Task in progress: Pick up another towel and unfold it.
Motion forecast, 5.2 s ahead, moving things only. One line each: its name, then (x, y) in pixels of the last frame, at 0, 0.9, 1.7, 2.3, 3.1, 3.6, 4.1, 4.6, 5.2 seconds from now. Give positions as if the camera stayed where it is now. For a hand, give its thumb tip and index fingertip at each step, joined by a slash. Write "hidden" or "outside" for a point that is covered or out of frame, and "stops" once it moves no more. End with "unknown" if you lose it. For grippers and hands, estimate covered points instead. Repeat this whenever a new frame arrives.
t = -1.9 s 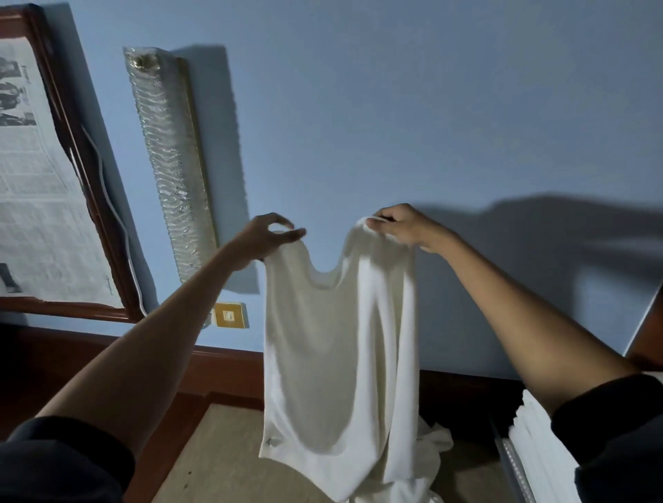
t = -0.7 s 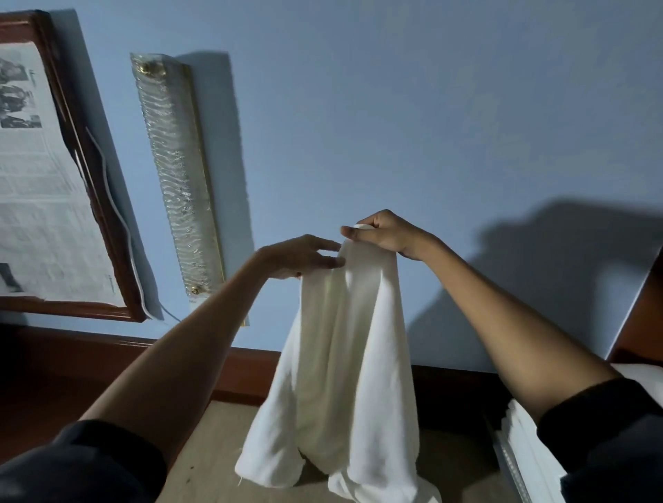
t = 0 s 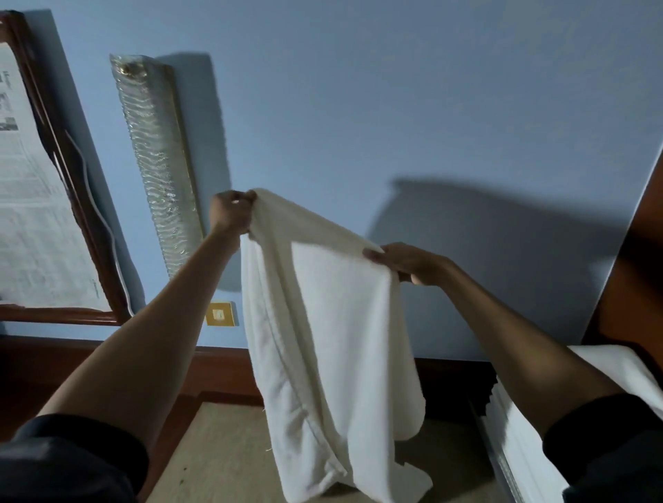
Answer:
white towel: (331, 347) (332, 346) (374, 388) (342, 372) (343, 384) (341, 383) (345, 386) (345, 386) (361, 350)
left hand: (252, 197)/(254, 202) (238, 212)/(240, 210) (372, 270)/(379, 268) (332, 241)/(330, 241) (343, 254)/(349, 255) (355, 264)/(350, 263) (358, 264)/(353, 263) (361, 262)/(354, 263) (365, 224)/(365, 227)
right hand: (363, 252)/(364, 267) (391, 259)/(390, 265) (366, 238)/(394, 252) (392, 248)/(393, 263) (359, 257)/(359, 259) (368, 275)/(355, 262) (370, 269)/(361, 264) (367, 274)/(363, 262) (382, 211)/(374, 200)

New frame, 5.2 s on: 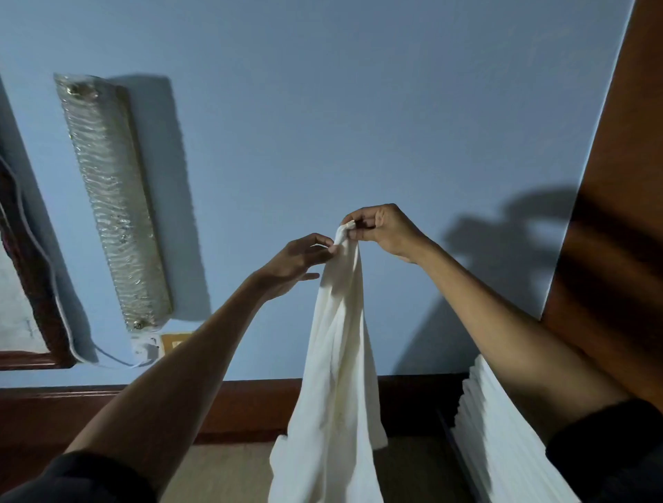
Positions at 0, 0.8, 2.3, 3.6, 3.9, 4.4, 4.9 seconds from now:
white towel: (336, 379) (357, 334) (368, 342) (362, 352) (362, 351) (359, 354) (337, 362)
left hand: (335, 250)/(335, 253) (358, 202)/(365, 217) (258, 337)/(260, 338) (180, 334)/(185, 325) (171, 327)/(195, 326) (190, 327)/(189, 327) (174, 306)/(166, 306)
right hand: (350, 237)/(343, 227) (385, 185)/(378, 173) (438, 166)/(439, 157) (469, 195)/(471, 186) (468, 194)/(473, 188) (477, 201)/(485, 194) (480, 215)/(482, 206)

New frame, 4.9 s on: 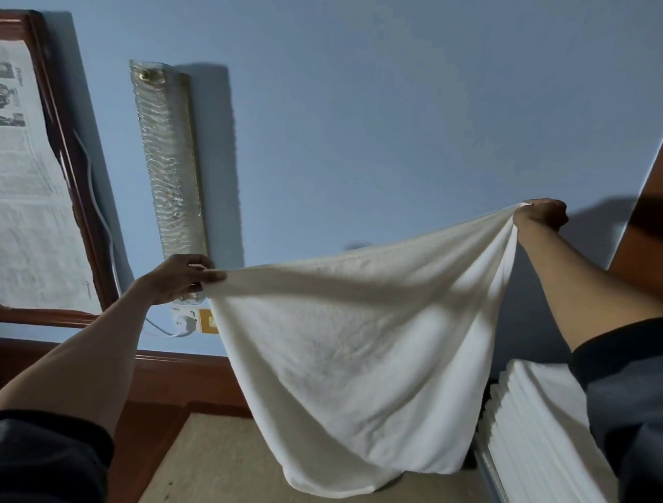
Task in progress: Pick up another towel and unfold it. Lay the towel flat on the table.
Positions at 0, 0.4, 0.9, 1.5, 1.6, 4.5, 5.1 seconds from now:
white towel: (368, 347) (356, 344) (335, 326) (301, 373) (284, 401) outside outside
left hand: (220, 280)/(212, 279) (210, 241)/(205, 241) (162, 196)/(163, 198) (63, 194)/(65, 188) (29, 207)/(22, 194) (272, 418)/(264, 404) (350, 440)/(349, 419)
right hand: (528, 213)/(531, 205) (523, 217)/(520, 206) (517, 208)/(519, 202) (574, 204)/(565, 193) (592, 208)/(579, 195) (416, 437)/(426, 423) (399, 444)/(404, 430)

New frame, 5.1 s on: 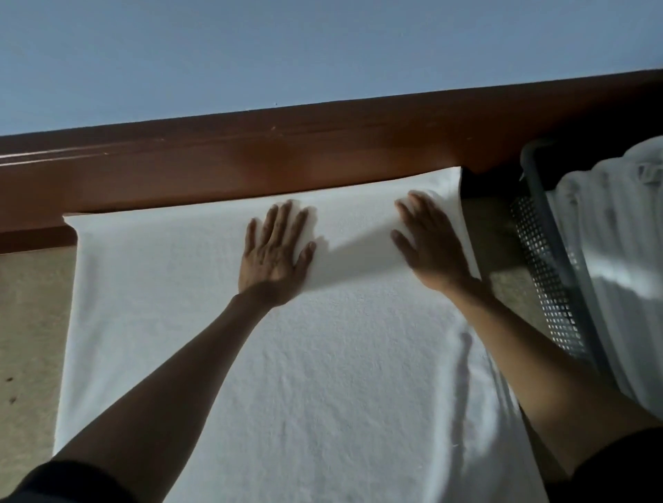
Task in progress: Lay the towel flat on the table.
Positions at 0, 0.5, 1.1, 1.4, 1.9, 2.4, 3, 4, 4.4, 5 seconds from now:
white towel: (290, 358) (283, 375) (281, 382) (277, 389) (274, 387) (278, 385) (283, 415) (305, 411) (308, 413) (285, 394)
left hand: (309, 243)/(302, 208) (258, 298)/(252, 262) (105, 335)/(87, 300) (224, 375)/(216, 335) (244, 373)/(226, 334) (377, 375)/(367, 336) (378, 377)/(367, 339) (378, 380)/(364, 339) (379, 380)/(365, 340) (376, 376)/(364, 337)
right hand: (396, 231)/(403, 203) (290, 275)/(299, 245) (262, 304)/(280, 275) (283, 391)/(292, 353) (456, 367)/(476, 332) (455, 357)/(467, 317) (523, 502)/(541, 502) outside outside (448, 387)/(463, 351)

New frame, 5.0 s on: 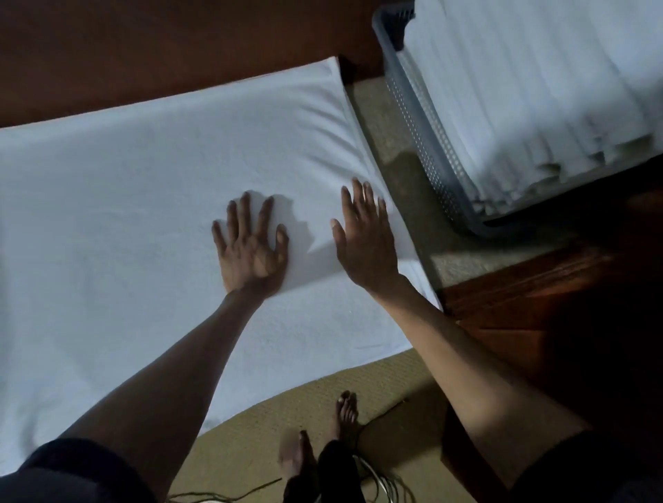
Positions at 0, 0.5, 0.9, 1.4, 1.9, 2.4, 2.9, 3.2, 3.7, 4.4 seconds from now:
white towel: (197, 254) (195, 254) (203, 252) (207, 256) (173, 278) (147, 305) (144, 315) (155, 329) (179, 316) (216, 306)
left hand: (278, 228)/(265, 200) (278, 227)/(264, 199) (278, 229)/(264, 200) (185, 333)/(168, 301) outside outside/(46, 499) outside outside outside/(125, 494) (87, 470)/(131, 430)
right hand: (337, 221)/(348, 193) (301, 161)/(311, 133) (296, 147)/(313, 127) (233, 293)/(239, 262) (227, 302)/(237, 268) (152, 361)/(167, 327) (145, 366)/(163, 327) (143, 369)/(161, 328) (244, 397)/(246, 383) (417, 342)/(381, 344)

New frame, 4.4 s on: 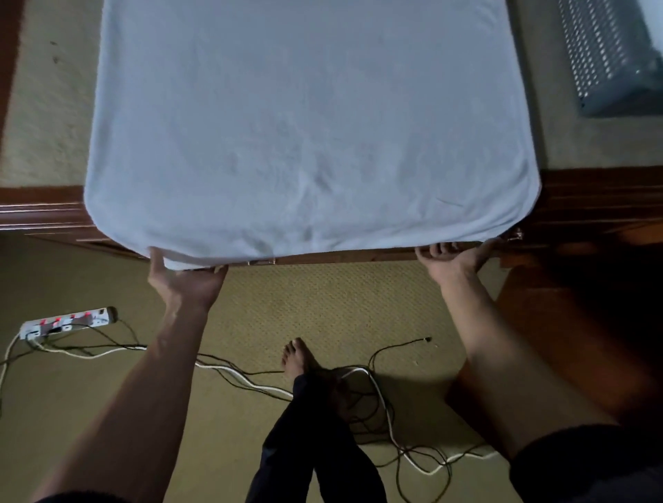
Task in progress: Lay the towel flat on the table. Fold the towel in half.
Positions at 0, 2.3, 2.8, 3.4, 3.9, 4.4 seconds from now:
white towel: (311, 119) (311, 38) (305, 43) (302, 38) stops
left hand: (163, 240)/(200, 232) outside (369, 76)/(366, 38) (374, 74)/(366, 34) (208, 82)/(202, 45) (149, 37)/(140, 26)
right hand: (492, 230)/(448, 230) outside (399, 78)/(400, 58) (467, 44)/(485, 23) (392, 62)/(396, 41) (391, 3)/outside

